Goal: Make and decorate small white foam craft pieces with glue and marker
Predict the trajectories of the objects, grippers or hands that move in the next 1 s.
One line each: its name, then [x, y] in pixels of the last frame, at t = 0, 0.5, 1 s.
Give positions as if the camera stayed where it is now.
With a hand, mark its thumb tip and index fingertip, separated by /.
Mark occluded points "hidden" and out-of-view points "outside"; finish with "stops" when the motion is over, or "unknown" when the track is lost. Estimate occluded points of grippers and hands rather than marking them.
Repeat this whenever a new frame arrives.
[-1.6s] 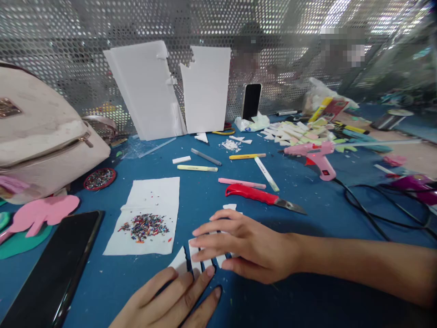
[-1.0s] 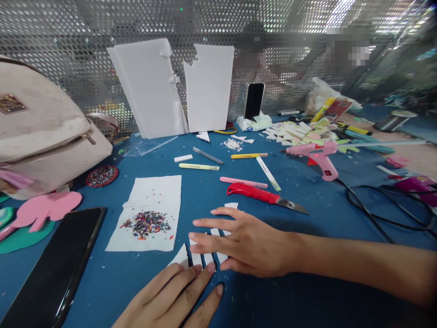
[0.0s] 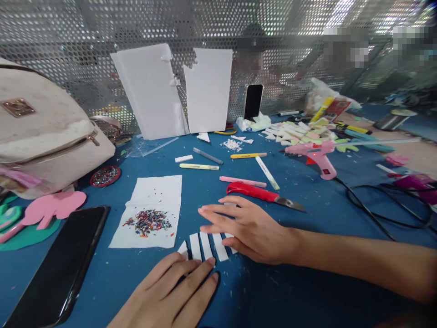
white foam strip: [219, 247] [219, 247] [222, 237]
left hand: [211, 321]/[220, 279] [220, 327]/[224, 278] [220, 298]/[229, 271]
right hand: [221, 242]/[202, 230] [232, 225]/[208, 209] [233, 239]/[211, 212]

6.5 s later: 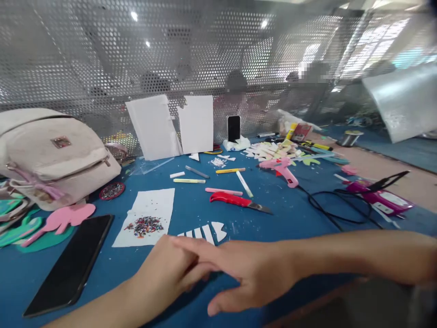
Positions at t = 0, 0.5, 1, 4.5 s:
red utility knife: [236, 200] [236, 200] [236, 200] [180, 164]
left hand: [212, 262]/[205, 270] [230, 263]/[233, 271] unknown

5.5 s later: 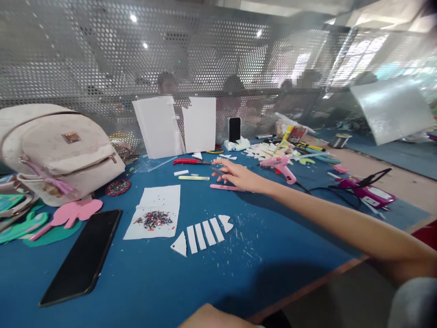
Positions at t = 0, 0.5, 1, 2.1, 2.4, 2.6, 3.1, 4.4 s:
gray marker: hidden [235, 199] [240, 212] [230, 220] [240, 222] [242, 224] [235, 222] [221, 200]
white foam fish tail piece: [225, 223] [225, 223] [225, 223] [220, 229] [230, 230] [233, 231] [226, 228] [216, 204]
white foam triangle fish head: [180, 244] [180, 244] [180, 244] [191, 244] [191, 234] [190, 236] [187, 240] [185, 213]
white foam strip: [192, 239] [192, 239] [192, 239] [198, 237] [199, 233] [197, 226] [195, 237] [192, 211]
white foam strip: [200, 236] [200, 236] [200, 236] [203, 235] [204, 234] [203, 226] [201, 236] [198, 210]
white foam strip: [209, 233] [209, 233] [209, 233] [209, 233] [209, 233] [209, 230] [209, 232] [203, 209]
white foam strip: [217, 230] [217, 230] [217, 230] [216, 229] [218, 229] [217, 229] [218, 230] [208, 208]
right hand: [224, 176]/[212, 168] [226, 198]/[225, 194] [237, 237]/[226, 213] [224, 244]/[220, 220] [234, 247]/[228, 222] [236, 247]/[232, 222] [230, 242]/[225, 220] [216, 213]/[215, 198]

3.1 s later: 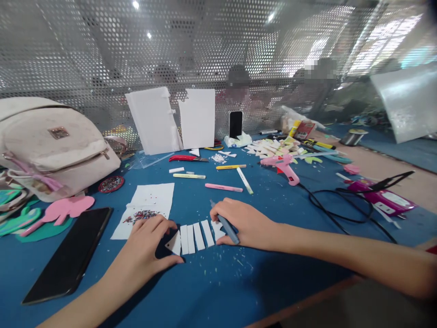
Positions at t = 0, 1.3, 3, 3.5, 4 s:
gray marker: [227, 226] [214, 201] [228, 216] stops
white foam fish tail piece: [218, 231] [209, 205] hidden hidden hidden
white foam triangle fish head: [175, 243] [175, 214] stops
white foam strip: [184, 240] [183, 212] stops
white foam strip: [190, 239] [189, 211] stops
white foam strip: [198, 236] [194, 210] stops
white foam strip: [208, 233] [200, 209] stops
left hand: [182, 258]/[176, 231] [180, 217]/[175, 205] unknown
right hand: [221, 248]/[216, 224] [208, 215]/[207, 199] [211, 213]/[218, 225] stops

